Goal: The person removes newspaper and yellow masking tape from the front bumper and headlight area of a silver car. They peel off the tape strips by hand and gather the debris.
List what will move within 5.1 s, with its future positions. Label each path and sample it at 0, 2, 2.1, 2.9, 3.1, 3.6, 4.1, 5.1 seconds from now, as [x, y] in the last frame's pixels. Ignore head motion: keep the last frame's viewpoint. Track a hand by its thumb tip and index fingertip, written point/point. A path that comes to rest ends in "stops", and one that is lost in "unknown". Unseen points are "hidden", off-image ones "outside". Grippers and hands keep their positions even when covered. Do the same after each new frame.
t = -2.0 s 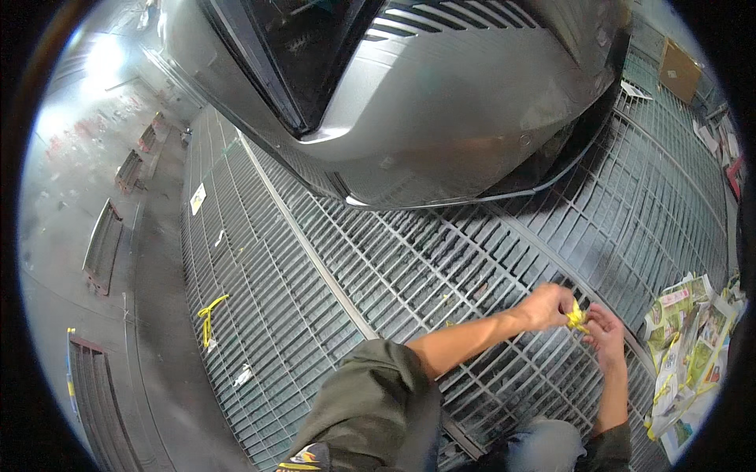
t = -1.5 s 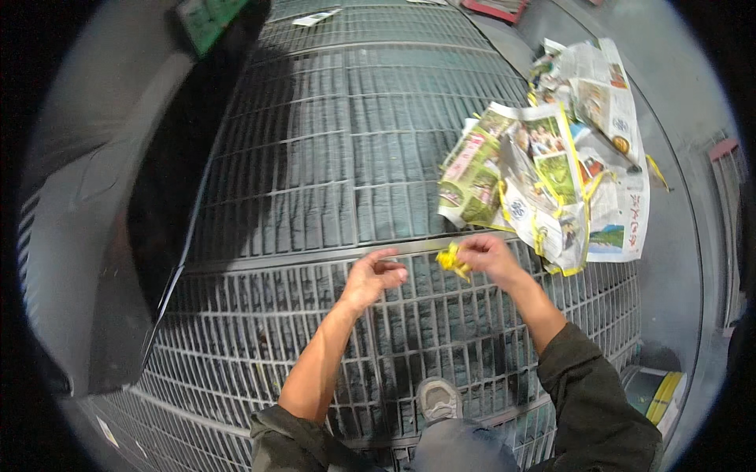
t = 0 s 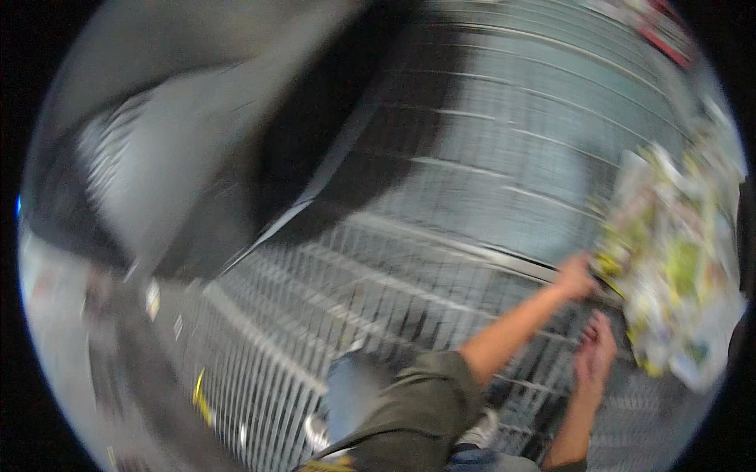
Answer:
left hand: [593, 285]/[589, 260] [242, 268]/[250, 265] [242, 267]/[249, 264] [244, 254]/[250, 256] stops
right hand: [601, 321]/[596, 313] [350, 316]/[344, 314] [351, 318]/[344, 316] [369, 282]/[363, 291] stops

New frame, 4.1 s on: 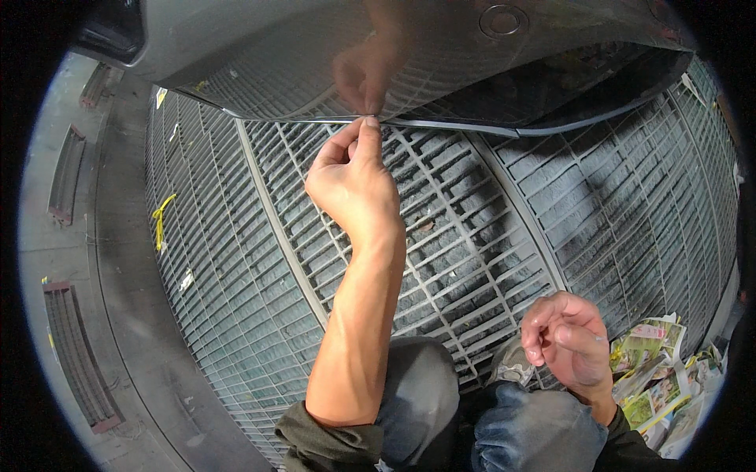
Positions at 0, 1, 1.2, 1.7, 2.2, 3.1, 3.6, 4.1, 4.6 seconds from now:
thin short strip of yellow tape: hidden hidden hidden hidden hidden hidden [355, 126] [313, 154] [300, 248]
left hand: [368, 118]/[367, 120] [367, 117]/[370, 121] [365, 116]/[369, 119] [368, 120]/[371, 123] [367, 119]/[370, 122] [370, 120]/[374, 125] [354, 136]/[360, 141] [308, 174]/[312, 179] [302, 260]/[295, 256]
right hand: [562, 332]/[535, 323] [564, 332]/[541, 324] [566, 335]/[542, 326] [569, 337]/[546, 329] [570, 337]/[546, 328] [567, 335]/[543, 326] [568, 334]/[546, 322] [528, 306]/[509, 295] [312, 257]/[310, 220]

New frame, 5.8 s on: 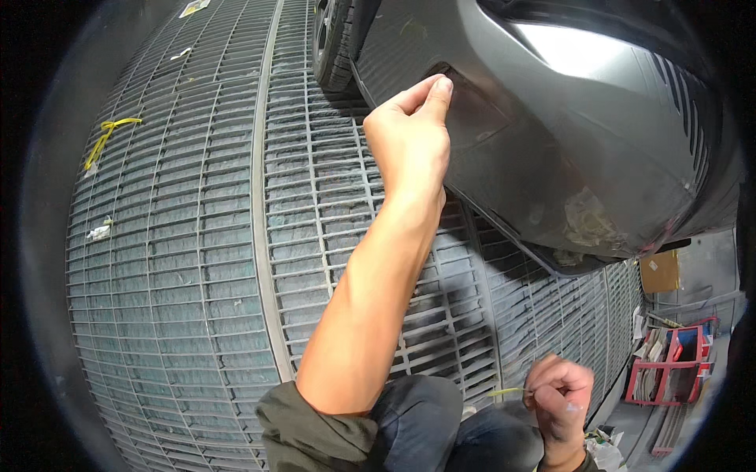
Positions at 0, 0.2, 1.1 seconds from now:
left hand: [437, 92]/[430, 93] [447, 83]/[440, 84] [440, 74]/[436, 78]

